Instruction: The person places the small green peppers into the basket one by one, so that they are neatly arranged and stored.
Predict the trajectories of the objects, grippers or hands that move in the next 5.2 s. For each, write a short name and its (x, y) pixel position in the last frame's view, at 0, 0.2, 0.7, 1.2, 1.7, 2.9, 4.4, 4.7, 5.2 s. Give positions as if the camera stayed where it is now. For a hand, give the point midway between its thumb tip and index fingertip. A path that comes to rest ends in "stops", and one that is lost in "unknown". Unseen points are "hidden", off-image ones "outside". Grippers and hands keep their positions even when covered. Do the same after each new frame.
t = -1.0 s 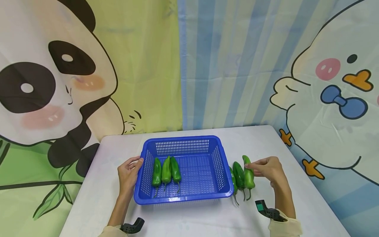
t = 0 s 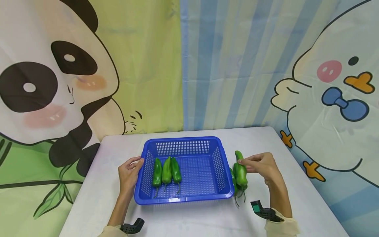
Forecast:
light green pepper: (240, 170) (236, 169) (226, 167) (219, 167) (210, 164) (194, 166) (184, 169) stops
right hand: (241, 163) (237, 163) (225, 160) (217, 160) (209, 158) (192, 161) (184, 162) stops

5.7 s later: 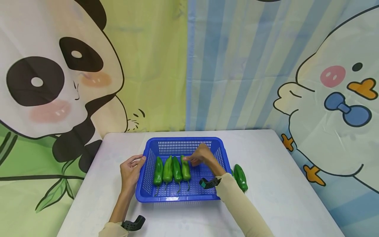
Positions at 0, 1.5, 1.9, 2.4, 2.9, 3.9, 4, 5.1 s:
right hand: (188, 158) (209, 147) (223, 147) (236, 153) (243, 160) (245, 171) (245, 172) (241, 175)

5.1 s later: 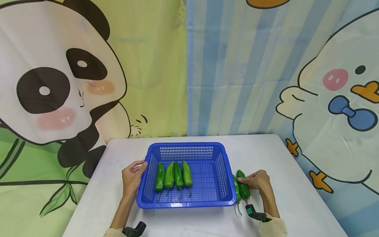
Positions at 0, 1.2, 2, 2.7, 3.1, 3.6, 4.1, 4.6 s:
dark green pepper: (243, 184) (243, 182) (246, 178) (246, 178) (245, 178) (245, 176) (245, 172) (242, 166)
right hand: (243, 181) (244, 179) (247, 176) (246, 175) (245, 174) (246, 172) (247, 167) (244, 162)

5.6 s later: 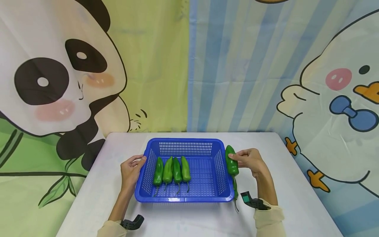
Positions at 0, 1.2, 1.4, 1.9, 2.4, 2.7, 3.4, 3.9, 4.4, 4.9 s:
dark green pepper: (232, 161) (207, 161) (204, 162) (196, 160) (195, 162) (195, 163) (195, 165) (194, 168) stops
right hand: (231, 157) (207, 158) (203, 158) (195, 157) (193, 158) (193, 159) (196, 160) (195, 162) stops

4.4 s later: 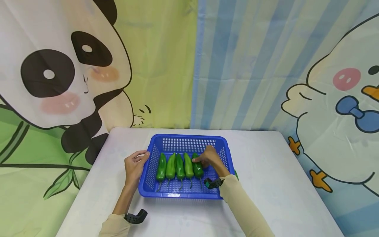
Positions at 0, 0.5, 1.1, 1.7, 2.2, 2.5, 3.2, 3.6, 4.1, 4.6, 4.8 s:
green pepper: (236, 174) (236, 174) (236, 174) (236, 174) (236, 174) (236, 174) (236, 174) (236, 174) (236, 174) (236, 174) (251, 187)
right hand: (197, 159) (197, 159) (200, 157) (206, 154) (215, 151) (221, 150) (236, 156) (239, 161) (240, 170) (237, 178) (236, 179)

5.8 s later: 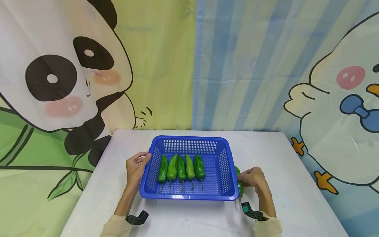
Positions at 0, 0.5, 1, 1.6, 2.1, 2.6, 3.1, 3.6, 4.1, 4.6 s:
green pepper: (239, 181) (242, 176) (245, 171) (243, 165) (236, 160) (229, 157) (224, 157) (217, 158) (215, 159) (211, 161)
right hand: (239, 177) (243, 172) (246, 167) (244, 160) (238, 156) (229, 155) (225, 154) (218, 155) (215, 155) (210, 157)

